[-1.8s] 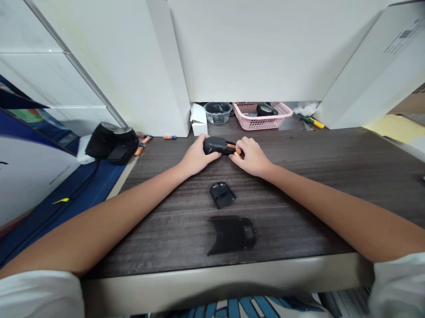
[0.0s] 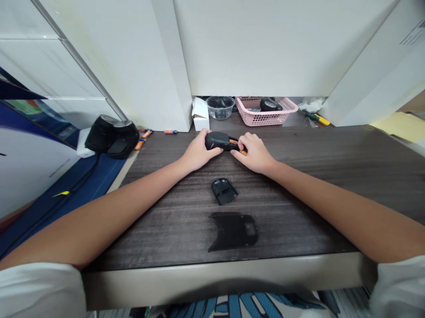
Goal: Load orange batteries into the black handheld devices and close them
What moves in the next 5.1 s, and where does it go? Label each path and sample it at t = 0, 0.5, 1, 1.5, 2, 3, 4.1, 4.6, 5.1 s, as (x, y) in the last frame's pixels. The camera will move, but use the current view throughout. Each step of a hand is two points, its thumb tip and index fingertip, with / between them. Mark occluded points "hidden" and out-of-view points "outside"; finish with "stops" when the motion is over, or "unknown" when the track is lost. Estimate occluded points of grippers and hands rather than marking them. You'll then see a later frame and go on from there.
right hand: (233, 152)/(243, 152) (234, 152)/(242, 151) (238, 151)/(242, 149) (236, 153)/(230, 140) stops

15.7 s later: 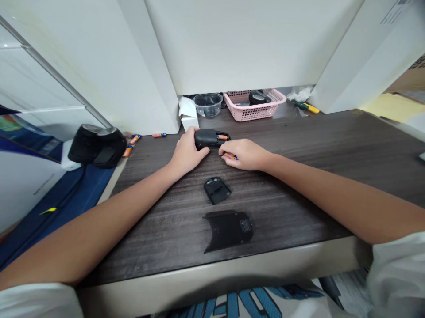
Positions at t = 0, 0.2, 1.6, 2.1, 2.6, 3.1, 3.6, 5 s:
orange and blue battery: (232, 156) (229, 157) (234, 142) (228, 138) (223, 136) (223, 139) (224, 139) (222, 136)
left hand: (207, 149)/(203, 135) (209, 151)/(205, 137) (212, 152)/(208, 137) (214, 149)/(208, 136) (212, 146)/(204, 134) (217, 148)/(205, 134) (217, 146)/(205, 135) (213, 141)/(208, 134)
right hand: (226, 159)/(223, 160) (224, 160)/(226, 161) (224, 141)/(228, 141) (227, 137)/(226, 135) (230, 128)/(223, 132) (227, 133)/(222, 131) (226, 133)/(222, 133) (230, 132)/(222, 132)

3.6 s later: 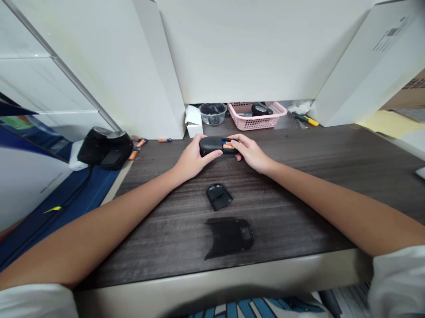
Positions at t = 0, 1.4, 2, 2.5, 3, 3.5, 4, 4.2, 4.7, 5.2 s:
black handheld device: (217, 146) (216, 144) (216, 154) (218, 157) (198, 139) (206, 143) (211, 146) (211, 146) (211, 153) (335, 126)
small black battery cover: (219, 196) (219, 196) (219, 196) (219, 196) (219, 196) (241, 141) (231, 142) (232, 142) (227, 148) hidden
orange and blue battery: (228, 147) (226, 144) hidden hidden (252, 142) stops
left hand: (221, 153)/(210, 142) (218, 149)/(212, 141) (219, 159)/(225, 148) (220, 164)/(228, 153) (208, 146)/(198, 132) (213, 146)/(205, 138) (214, 145)/(211, 142) (212, 141)/(212, 143) (213, 141)/(214, 150) (221, 144)/(229, 155)
right hand: (230, 141)/(226, 141) (234, 141)/(226, 140) (228, 153)/(227, 146) (229, 152)/(228, 142) (215, 174)/(217, 161) (239, 140)/(236, 134) (231, 148)/(229, 141) (234, 144)/(229, 141) (226, 158)/(216, 145) (334, 132)/(340, 131)

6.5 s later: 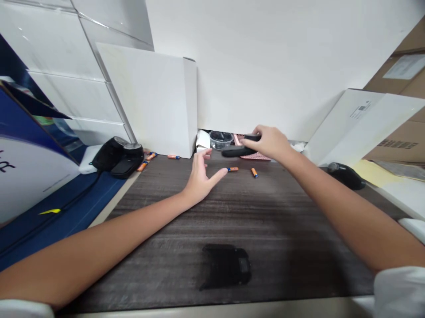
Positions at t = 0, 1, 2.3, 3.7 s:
orange and blue battery: (232, 169) (232, 165) (210, 167) hidden
orange and blue battery: (254, 172) hidden hidden (220, 169)
black handheld device: (242, 148) (215, 164) stops
small black battery cover: hidden (209, 172) (218, 199) (218, 199)
left hand: (226, 172)/(215, 153) (214, 158)/(220, 163) (215, 157)/(215, 164) (225, 179)/(218, 163)
right hand: (240, 143)/(251, 140) (230, 167)/(229, 165) (240, 162)/(247, 161) (216, 176)/(223, 171)

